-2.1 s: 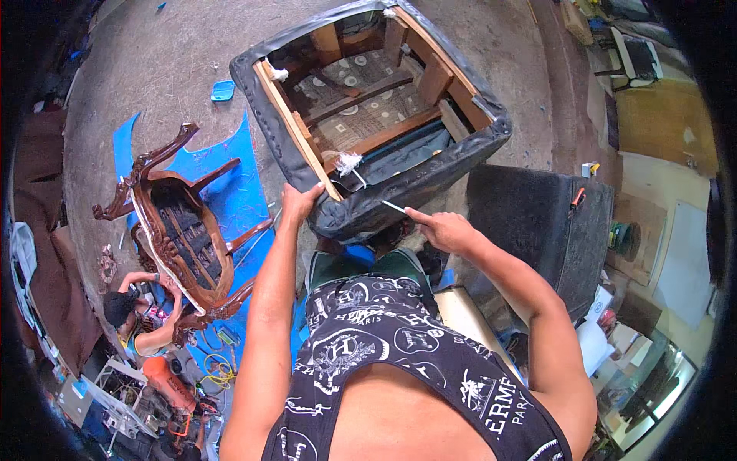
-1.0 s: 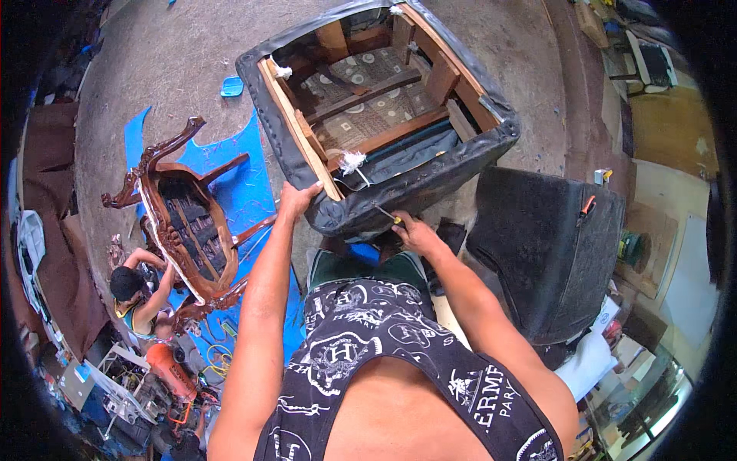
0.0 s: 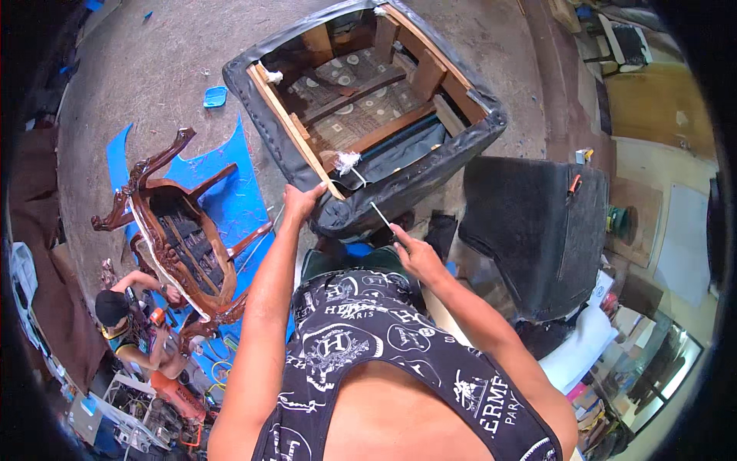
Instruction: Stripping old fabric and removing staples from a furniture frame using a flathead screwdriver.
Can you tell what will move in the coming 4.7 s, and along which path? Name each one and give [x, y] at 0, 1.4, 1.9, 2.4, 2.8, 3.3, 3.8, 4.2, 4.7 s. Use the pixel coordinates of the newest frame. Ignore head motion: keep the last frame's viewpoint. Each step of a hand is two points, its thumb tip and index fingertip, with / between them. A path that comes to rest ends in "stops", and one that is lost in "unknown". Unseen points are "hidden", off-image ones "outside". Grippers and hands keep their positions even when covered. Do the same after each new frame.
flathead screwdriver with black and yellow handle: [389, 226] [313, 326] [386, 241] [389, 235] [389, 230] [380, 235] [379, 239] [395, 239] [397, 227]
left hand: [324, 185]/[293, 184] [304, 190]/[292, 175] [312, 191]/[295, 195] [315, 190]/[298, 193] [317, 192]/[300, 194] stops
right hand: [398, 246]/[394, 224] [343, 325]/[312, 310] [391, 259]/[391, 234] [391, 250]/[394, 225] [393, 247]/[394, 224] [378, 248]/[384, 227] [385, 256]/[388, 234] [401, 254]/[399, 231] [409, 241]/[400, 221]

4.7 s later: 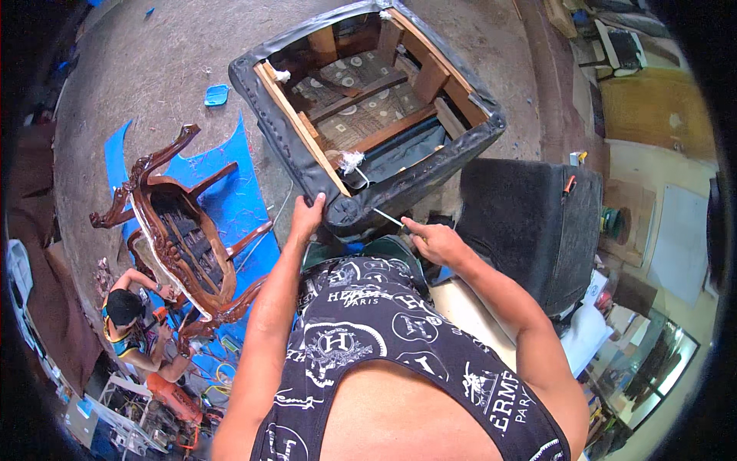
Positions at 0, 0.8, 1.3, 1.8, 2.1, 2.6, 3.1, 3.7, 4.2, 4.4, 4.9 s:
flathead screwdriver with black and yellow handle: [402, 225] [405, 214] [397, 211] [402, 208] [393, 213] [394, 221] [398, 220] [385, 232] [386, 229] stops
left hand: [320, 193]/[305, 197] [295, 276]/[291, 282] [293, 284]/[287, 289] [299, 297]/[294, 302] [297, 293]/[293, 299] [304, 297]/[302, 300] [301, 296]/[299, 298] [295, 286]/[293, 290] [282, 276]/[279, 277] stops
right hand: [414, 238]/[405, 218] [412, 223]/[401, 208] [405, 219]/[395, 207] [412, 216]/[401, 203] [398, 222]/[391, 210] [405, 231]/[400, 213] [408, 231]/[398, 212] [393, 251]/[390, 228] [393, 247]/[388, 225] stops

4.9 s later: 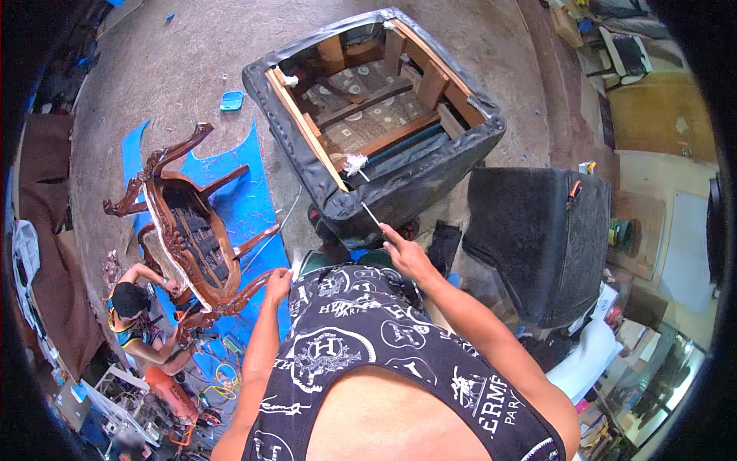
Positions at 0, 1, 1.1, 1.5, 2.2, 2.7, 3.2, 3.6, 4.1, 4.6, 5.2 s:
flathead screwdriver with black and yellow handle: [380, 226] [394, 226] [399, 221] [402, 212] [403, 210] [402, 218] [383, 236] [380, 234] stops
left hand: [290, 270]/[285, 271] [288, 272]/[284, 272] [289, 271]/[285, 272] [292, 276]/[289, 277] [296, 275]/[294, 277] [300, 271]/[298, 275] [302, 268]/[299, 271] [297, 270]/[295, 273] [287, 261]/[286, 265] stops
right hand: [386, 244]/[384, 224] [401, 237]/[398, 219] [408, 233]/[400, 214] [417, 224]/[403, 208] [417, 220]/[403, 205] [408, 224]/[398, 214] [395, 254]/[387, 230] [391, 251]/[383, 228] [390, 248]/[383, 227] [387, 252]/[385, 229] [392, 248]/[385, 228]

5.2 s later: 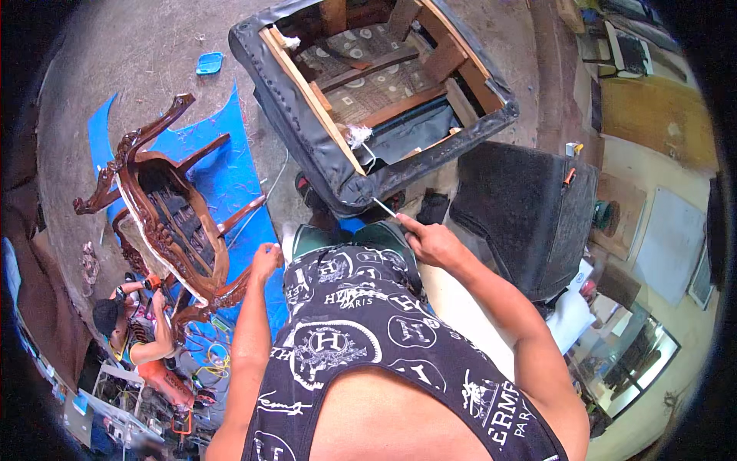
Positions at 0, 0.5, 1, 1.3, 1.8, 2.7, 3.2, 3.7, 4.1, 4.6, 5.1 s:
flathead screwdriver with black and yellow handle: [396, 217] [385, 232] [380, 167] [363, 162] [375, 174] [407, 181] [407, 216] [393, 230] [391, 228] [386, 228] [378, 228]
left hand: [278, 245]/[277, 248] [295, 220]/[292, 225] [339, 204]/[337, 199] [318, 225]/[315, 221] [329, 222]/[328, 217] [373, 212]/[376, 205] [366, 190]/[360, 186] [360, 186]/[354, 191] [358, 189]/[346, 190] [355, 183]/[346, 185] [305, 165]/[305, 162]
right hand: [409, 236]/[399, 214] [386, 248]/[383, 234] [390, 186]/[391, 174] [383, 173]/[379, 161] [392, 185]/[391, 172] [406, 198]/[410, 191] [407, 238]/[410, 222] [401, 248]/[400, 223] [399, 246]/[397, 220] [394, 248]/[389, 222] [382, 241]/[378, 222]

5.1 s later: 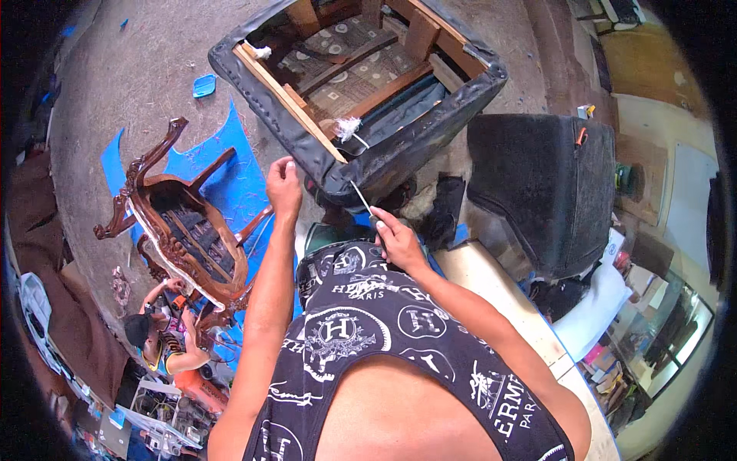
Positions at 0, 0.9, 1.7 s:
flathead screwdriver with black and yellow handle: [372, 214] [417, 214] [511, 203]
left hand: [293, 162]/[294, 160] [364, 190]/[361, 185] [313, 182]/[298, 173]
right hand: [377, 227]/[372, 209] [419, 229]/[421, 216] [508, 211]/[517, 202]

